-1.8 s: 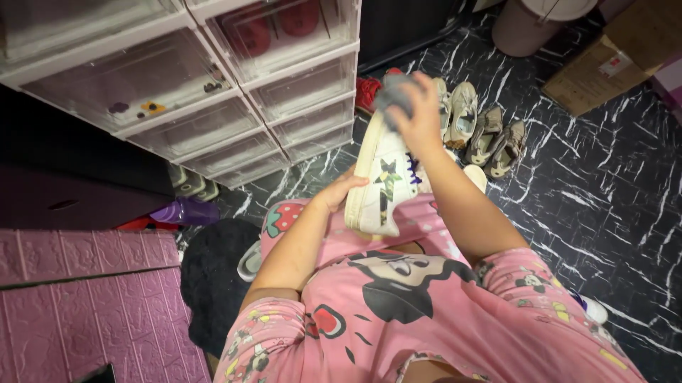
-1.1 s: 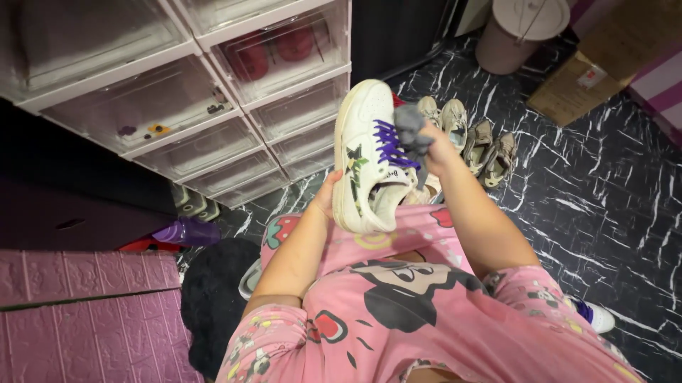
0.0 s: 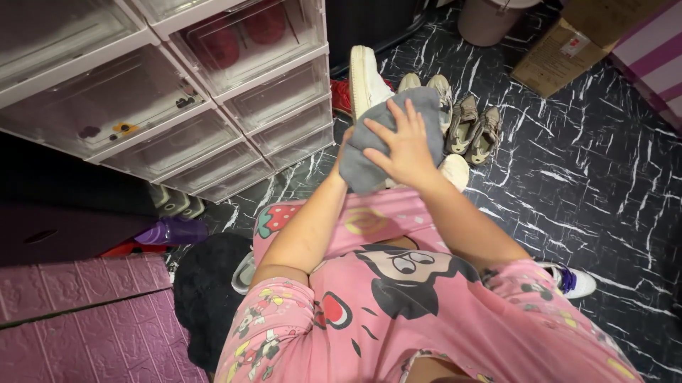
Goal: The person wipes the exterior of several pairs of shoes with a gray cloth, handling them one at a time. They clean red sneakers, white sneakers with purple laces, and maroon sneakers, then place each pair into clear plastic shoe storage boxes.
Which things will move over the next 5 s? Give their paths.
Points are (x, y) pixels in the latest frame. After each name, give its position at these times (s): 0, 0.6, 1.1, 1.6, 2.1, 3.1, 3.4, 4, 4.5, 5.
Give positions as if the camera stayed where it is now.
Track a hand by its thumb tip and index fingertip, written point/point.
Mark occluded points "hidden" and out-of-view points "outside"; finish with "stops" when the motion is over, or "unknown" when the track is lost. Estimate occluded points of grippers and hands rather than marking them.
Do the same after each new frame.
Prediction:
white sneaker with purple laces: (371, 96) (361, 109) (364, 131) (360, 128) (365, 134) (376, 155) (374, 153) (378, 134) (355, 150) (371, 132)
gray cloth: (389, 138) (387, 147) (382, 117) (372, 123) (375, 120) (377, 88) (375, 85) (410, 99) (382, 118) (361, 152)
left hand: (361, 131)/(373, 126) (360, 136)/(357, 134) (364, 138)/(355, 130) (363, 135)/(350, 129) (360, 139)/(351, 133) (362, 155)/(362, 147) (362, 158)/(360, 147) (360, 164)/(359, 134) (351, 152)/(340, 118) (337, 143)/(352, 134)
right hand: (374, 152)/(374, 124) (396, 135)/(389, 112) (383, 147)/(384, 111) (381, 138)/(383, 115) (378, 135)/(370, 112) (379, 99)/(365, 92) (391, 101)/(374, 89) (412, 81)/(406, 77) (387, 149)/(381, 119) (374, 174)/(358, 155)

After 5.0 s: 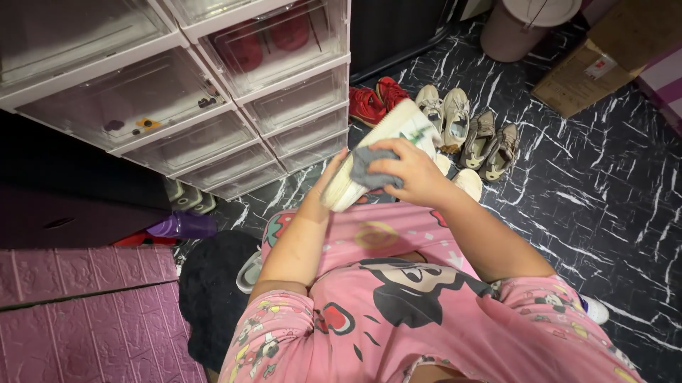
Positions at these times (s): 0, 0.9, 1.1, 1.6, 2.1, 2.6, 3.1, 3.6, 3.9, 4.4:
white sneaker with purple laces: (386, 144) (371, 162) (380, 160) (383, 163) (367, 162) (368, 162) (342, 162) (327, 167) (336, 163) (338, 173)
gray cloth: (373, 167) (368, 140) (401, 103) (427, 108) (435, 167) (436, 162) (416, 169) (399, 179) (404, 187) (381, 186)
left hand: (351, 153)/(367, 143) (347, 158)/(364, 150) (350, 161)/(362, 152) (349, 165)/(361, 153) (324, 143)/(350, 161) (281, 142)/(337, 151) (255, 169)/(291, 140) (267, 164)/(285, 145) (292, 158)/(305, 142) (308, 155)/(337, 139)
right hand: (385, 189)/(370, 170) (380, 159)/(365, 150) (401, 124)/(391, 109) (420, 99)/(417, 91) (435, 149)/(418, 152) (434, 157)/(419, 153) (412, 166)/(407, 147) (385, 192)/(402, 169) (391, 204)/(405, 183) (378, 208)/(375, 189)

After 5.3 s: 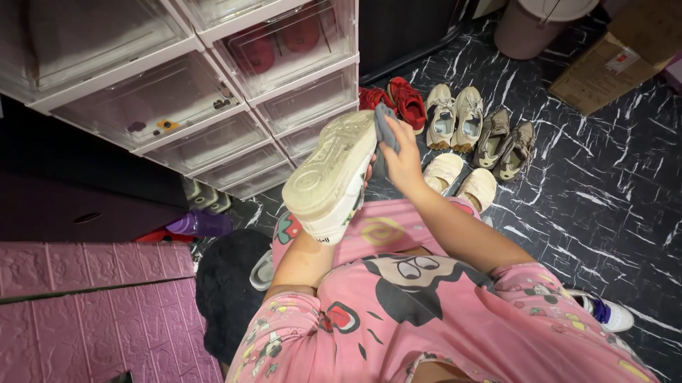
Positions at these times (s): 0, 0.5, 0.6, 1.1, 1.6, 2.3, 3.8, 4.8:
white sneaker with purple laces: (332, 176) (354, 165) (358, 162) (381, 146) (389, 127) (397, 151) (341, 164) (247, 197)
gray cloth: (385, 133) (395, 152) (412, 172) hidden hidden (424, 114) (357, 109) (295, 113)
clear plastic shoe box door: (309, 99) (309, 99) (309, 99) (309, 99) (309, 99) (309, 99) (309, 99) (294, 100)
left hand: (320, 153)/(355, 141) (325, 146)/(345, 143) (329, 146)/(342, 144) (347, 161)/(354, 136) (378, 174)/(382, 150) (369, 167)/(374, 144) (315, 182)/(312, 163) (215, 235)/(208, 212)
right hand: (384, 148)/(387, 122) (397, 151)/(389, 140) (403, 161)/(391, 151) (393, 154)/(379, 149) (399, 174)/(388, 158) (431, 132)/(421, 113) (362, 120)/(355, 99) (305, 124)/(299, 97)

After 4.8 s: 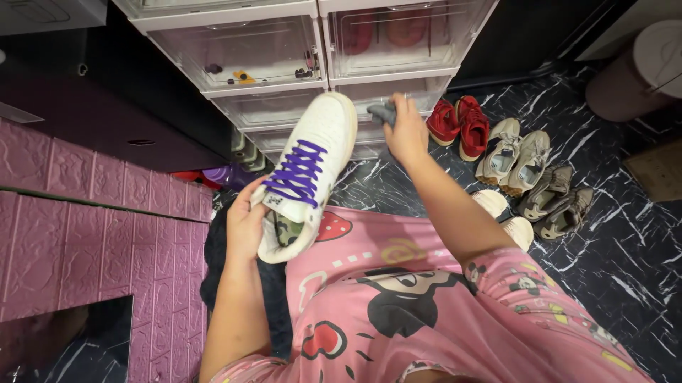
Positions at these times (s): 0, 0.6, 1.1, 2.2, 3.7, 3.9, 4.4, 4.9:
white sneaker with purple laces: (307, 176) (363, 163) (376, 134) (357, 96) (393, 123) stops
gray cloth: (382, 113) (396, 194) (389, 202) hidden (583, 351) (520, 378) outside outside
clear plastic shoe box door: (386, 99) (402, 158) stops
left hand: (270, 203)/(271, 178) (332, 175)/(336, 160) (359, 132)/(352, 119) (377, 119)/(361, 104) (441, 232)/(439, 223) (443, 239)/(443, 232) (459, 258)/(459, 253) (451, 254)/(449, 249)
right hand: (387, 126)/(393, 99) (399, 197)/(401, 180) (398, 212)/(390, 185) (362, 138)/(367, 102) (598, 354)/(604, 349) (552, 376)/outside outside outside

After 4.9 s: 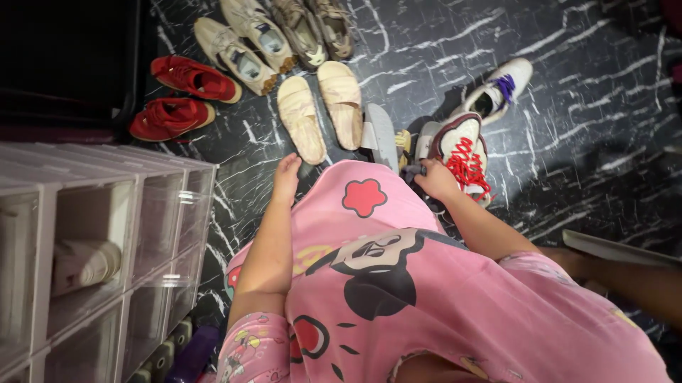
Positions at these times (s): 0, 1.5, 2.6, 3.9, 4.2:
gray cloth: (413, 173) (397, 106) (304, 166) (309, 128) (329, 138)
pair of pale gray sneakers: hidden hidden (266, 312) (190, 174) (190, 168)
left hand: (299, 157)/(297, 153) (251, 208)/(242, 210) (306, 297)/(279, 311) (205, 196)/(192, 193) (216, 197)/(195, 189)
right hand: (417, 177)/(422, 165) (402, 112)/(401, 94) (314, 163)/(296, 163) (321, 137)/(307, 119) (336, 143)/(328, 127)

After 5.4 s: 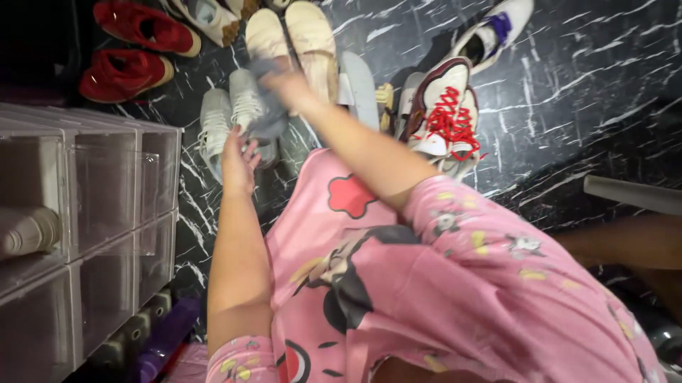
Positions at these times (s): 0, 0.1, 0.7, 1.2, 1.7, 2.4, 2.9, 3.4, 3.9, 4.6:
white sneaker with purple laces: (490, 34) (490, 34) (490, 34) (473, 34) outside outside (74, 269) (86, 326) (126, 260) (123, 302)
gray cloth: (269, 98) (245, 109) (260, 101) (217, 148) (210, 186) (201, 213) (170, 214) (195, 212) (218, 209) hidden
left hand: (233, 134)/(237, 126) (216, 122)/(229, 110) (243, 96)/(256, 87) (192, 155)/(199, 141) (189, 193)/(197, 176) (182, 218)/(191, 203) (172, 220)/(132, 217) (133, 253)/(164, 198) (193, 211)/(174, 203) (136, 247)/(147, 196)
right hand: (255, 80)/(251, 72) (234, 98)/(233, 69) (365, 49)/(359, 46) (425, 46)/(428, 40) (433, 36)/(439, 31) outside (212, 220)/(184, 195) (224, 268)/(200, 252) (236, 234)/(218, 216) (235, 271)/(200, 253)

